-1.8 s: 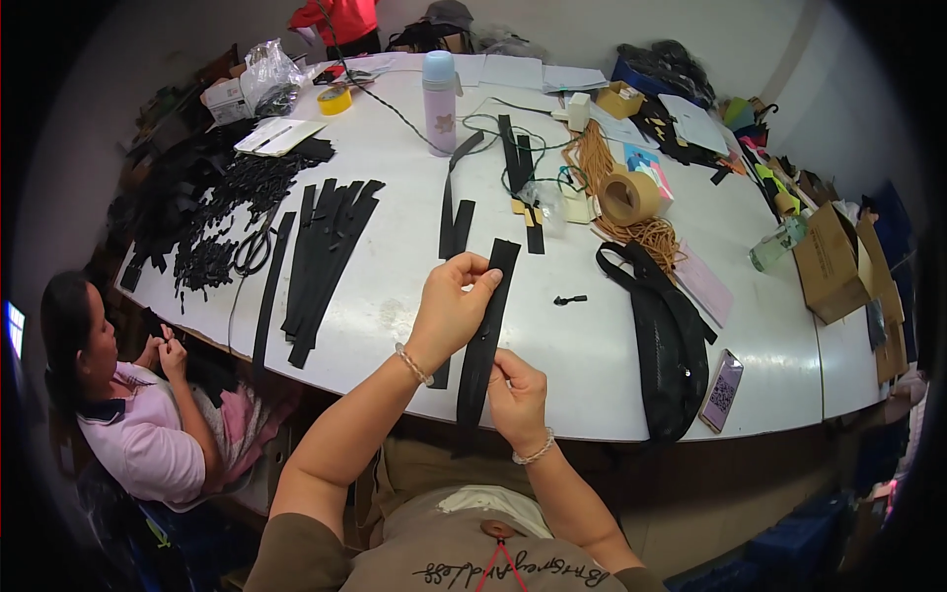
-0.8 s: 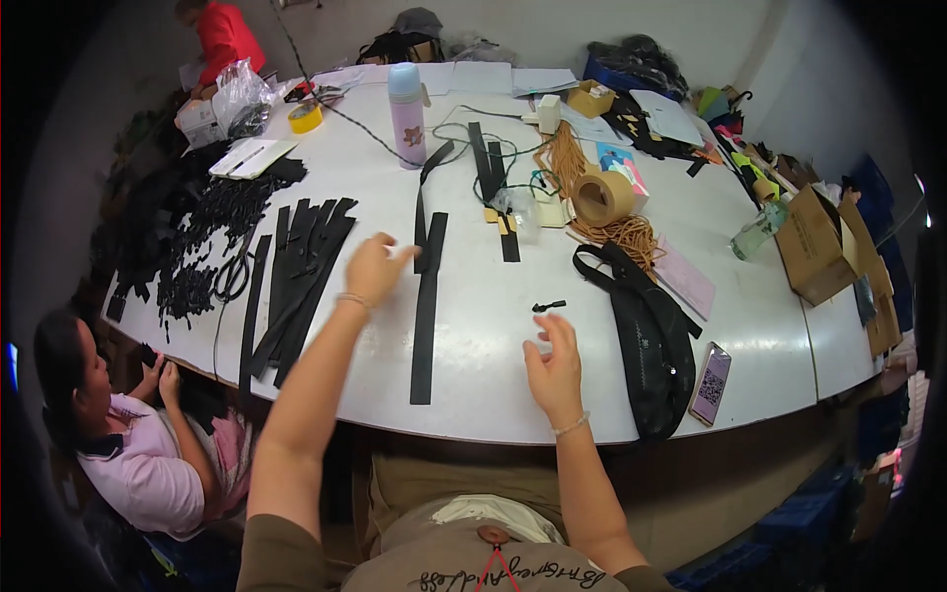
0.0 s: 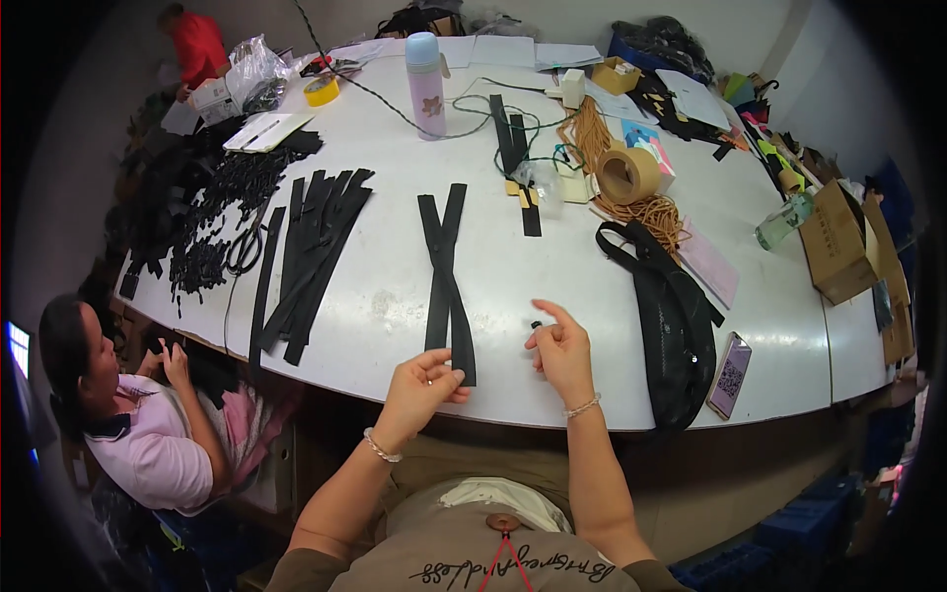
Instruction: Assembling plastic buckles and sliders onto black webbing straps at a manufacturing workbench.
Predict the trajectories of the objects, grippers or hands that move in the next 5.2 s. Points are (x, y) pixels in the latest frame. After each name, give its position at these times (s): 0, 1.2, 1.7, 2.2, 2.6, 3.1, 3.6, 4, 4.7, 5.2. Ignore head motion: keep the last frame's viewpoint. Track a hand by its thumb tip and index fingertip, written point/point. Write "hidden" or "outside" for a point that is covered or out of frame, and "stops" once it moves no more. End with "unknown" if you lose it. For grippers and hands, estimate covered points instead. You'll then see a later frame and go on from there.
black zipper strap: (448, 284) (343, 242) stops
black zipper strap: (442, 272) (442, 272) (477, 303) (519, 399) (516, 409) (509, 435) (503, 451) (518, 475) (491, 461) (477, 464)
small black slider with pull tab: (537, 326) (515, 349) hidden hidden hidden hidden hidden (533, 390) (542, 407) (549, 401)
left hand: (461, 373)/(459, 355) (443, 277)/(425, 258) (457, 333)/(461, 321) (488, 439)/(496, 425) (489, 436)/(498, 423) (506, 383)/(513, 378) (512, 378)/(518, 377) (522, 417)/(520, 410) (482, 373)/(490, 372) (498, 395)/(506, 381)
right hand: (547, 330)/(540, 316) (515, 364)/(507, 357) (525, 357)/(515, 348) (540, 369)/(538, 375) (530, 393)/(530, 399) (523, 416)/(521, 421) (514, 424)/(515, 425) (533, 405)/(537, 409) (532, 423)/(537, 418) (551, 407)/(550, 388)

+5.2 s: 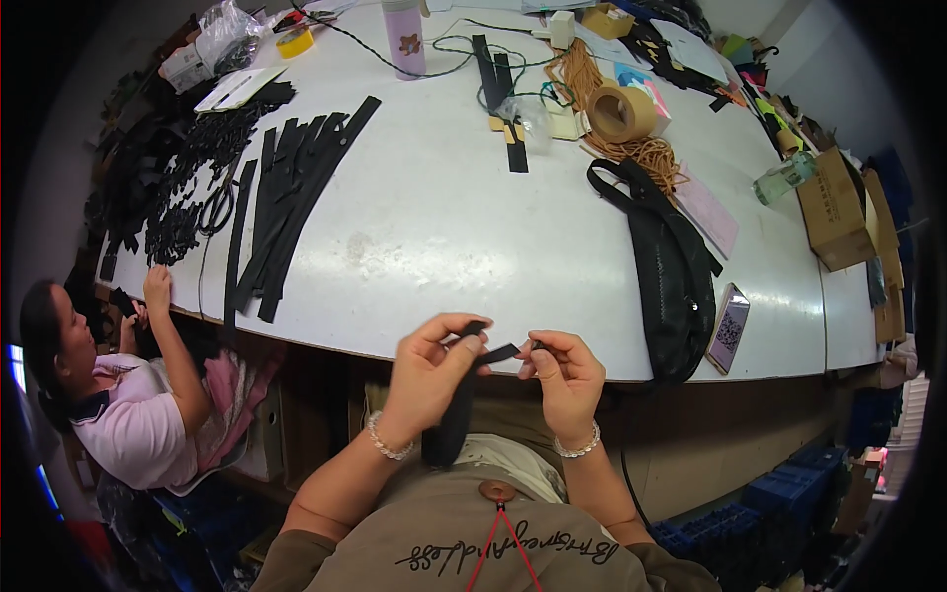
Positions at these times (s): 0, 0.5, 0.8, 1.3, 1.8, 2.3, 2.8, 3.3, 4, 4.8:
black zipper strap: (456, 420) (494, 357) (499, 361) (508, 370) stops
small black slider with pull tab: (536, 346) (541, 344) (540, 346) (528, 363) (526, 361) (522, 363) (519, 362) (519, 364) (512, 366) (520, 362)
left hand: (478, 341)/(487, 325) (495, 370)/(499, 356) (501, 372)/(505, 359) (506, 380)/(507, 372) (504, 381)/(504, 375) (503, 379)/(505, 377) (503, 378)/(504, 376) (501, 372)/(504, 367) stops
right hand: (539, 353)/(537, 332) (553, 350)/(545, 329) (546, 354)/(542, 334) (533, 369)/(530, 350) (529, 370)/(530, 352) (527, 369)/(524, 351) (527, 368)/(522, 349) (527, 369)/(527, 356) (521, 378)/(524, 366) (527, 368)/(537, 354)

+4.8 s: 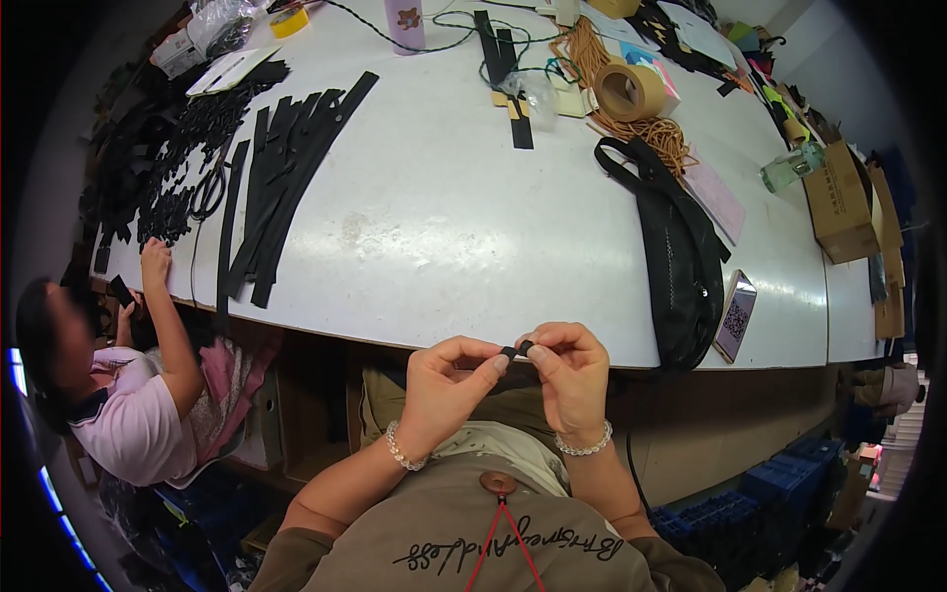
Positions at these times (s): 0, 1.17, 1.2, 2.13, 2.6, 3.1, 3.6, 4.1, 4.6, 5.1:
black zipper strap: (507, 355) (505, 365) (505, 365) (508, 367) (492, 382) (485, 381) (482, 385) (485, 387) (489, 394) (491, 392)
small black slider with pull tab: (525, 348) (511, 356) (511, 356) (496, 325) (505, 359) (498, 350) (502, 355) (504, 364) (507, 369) (500, 374)
left hand: (503, 363)/(503, 354) (498, 366)/(497, 359) (499, 365)/(497, 359) (491, 352)/(491, 347) (492, 356)/(506, 346) (481, 349)/(496, 339) (482, 354)/(497, 344) (488, 362)/(501, 355) (494, 365)/(501, 365) (492, 371)/(496, 367)
right hand: (533, 355)/(544, 341) (520, 363)/(530, 351) (519, 364)/(529, 352) (507, 377)/(518, 370) (521, 367)/(515, 382) (522, 369)/(526, 381) (512, 371)/(515, 381) (508, 378)/(515, 388) (512, 385)/(518, 395) (507, 384)/(512, 395)

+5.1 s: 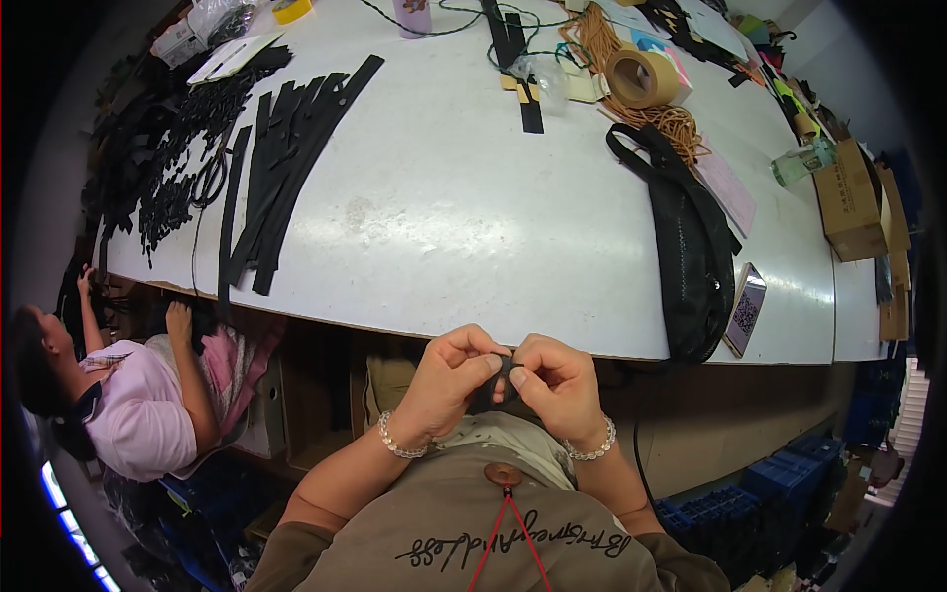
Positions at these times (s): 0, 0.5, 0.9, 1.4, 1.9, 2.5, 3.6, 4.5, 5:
black zipper strap: (499, 383) (503, 389) (503, 398) (503, 405) (506, 390) (483, 411) (504, 417) (503, 385) (497, 358)
small black slider with pull tab: (507, 364) (512, 364) (509, 382) (507, 387) (509, 379) (506, 374) (507, 397) (510, 355) (500, 335)
left hand: (499, 361)/(503, 357) (499, 380)/(505, 367) (500, 390)/(499, 381) (501, 394)/(501, 384) (497, 381)/(507, 365) (493, 372)/(506, 366) (501, 405)/(505, 390) (496, 388)/(510, 364) (493, 341)/(503, 324)
right hand: (514, 375)/(520, 386) (520, 389)/(526, 392) (517, 395)/(522, 397) (516, 395)/(518, 398) (509, 398)/(523, 398) (510, 393)/(516, 398) (516, 398)/(520, 404) (521, 386)/(525, 382) (520, 351)/(523, 351)

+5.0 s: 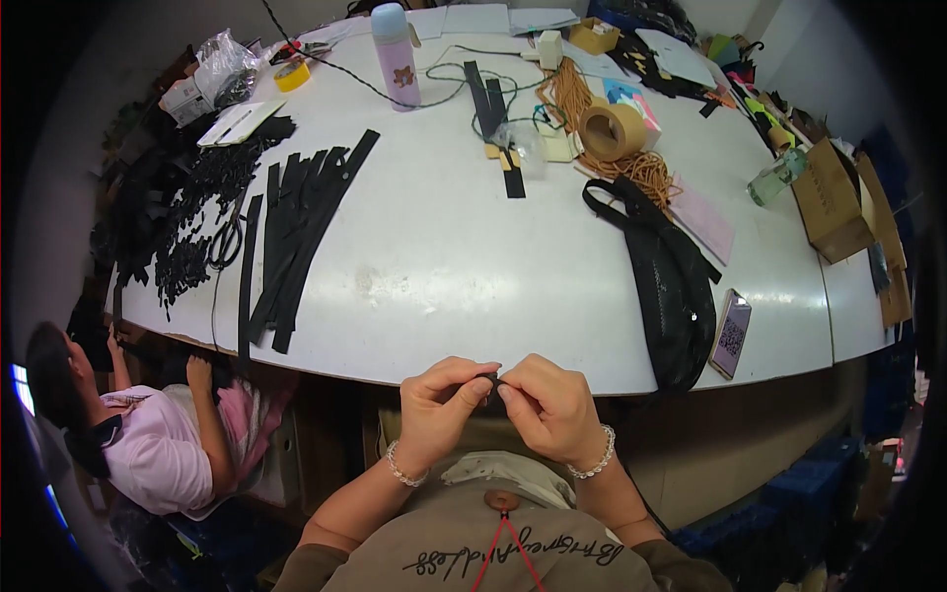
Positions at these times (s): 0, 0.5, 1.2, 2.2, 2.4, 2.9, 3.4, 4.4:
black zipper strap: (493, 398) (513, 375) (491, 379) (493, 389) (490, 390) (489, 387) (493, 377) (481, 385)
small black slider with pull tab: (494, 379) (520, 358) (501, 349) (500, 340) (497, 339) (501, 350) (501, 353) (485, 359)
left hand: (489, 385)/(497, 370) (511, 362)/(520, 352) (496, 353)/(500, 337) (487, 340)/(501, 334) (486, 339)/(498, 334) (488, 346)/(498, 341) (489, 349)/(498, 341) (474, 356)/(484, 349)
right hand: (511, 390)/(514, 391) (530, 365)/(533, 364) (506, 369)/(513, 366) (504, 353)/(509, 367) (503, 354)/(511, 371) (504, 360)/(512, 376) (507, 361)/(516, 374) (495, 369)/(499, 377)

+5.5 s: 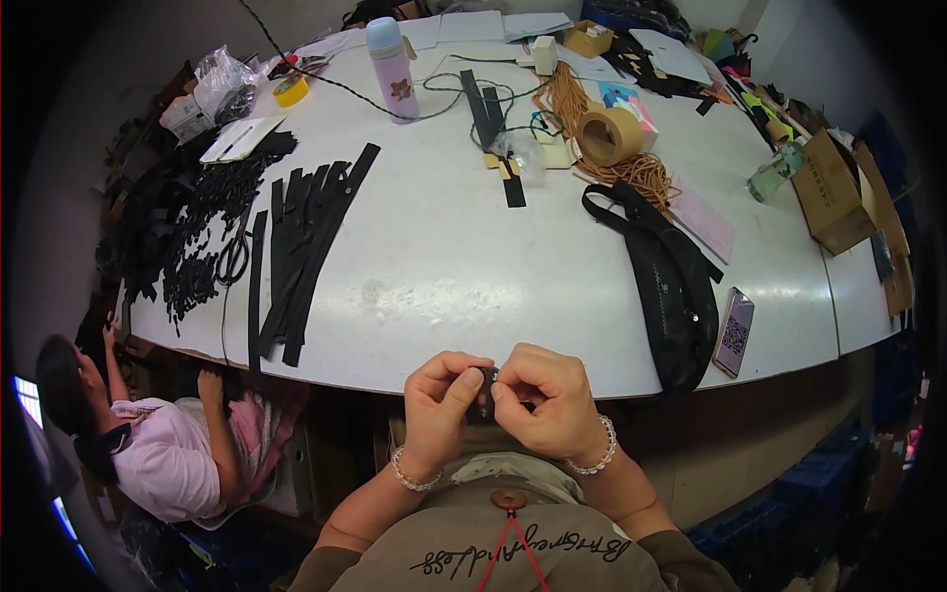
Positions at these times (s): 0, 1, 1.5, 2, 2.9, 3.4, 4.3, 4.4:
black zipper strap: (482, 403) (488, 402) (485, 394) (487, 419) (483, 425) (475, 393) (470, 410) (472, 409)
small black slider with pull tab: (490, 374) (486, 377) (485, 369) (493, 402) (489, 369) (477, 372) stops
left hand: (477, 372)/(487, 366) (477, 381)/(483, 372) (481, 385)/(483, 372) (485, 403)/(486, 396) (489, 396)/(491, 366) (475, 389)/(470, 354) stops
right hand: (500, 387)/(509, 393) (502, 379)/(506, 386) (502, 391)/(507, 387) (505, 407)/(508, 408) (507, 388)/(513, 389) outside outside outside

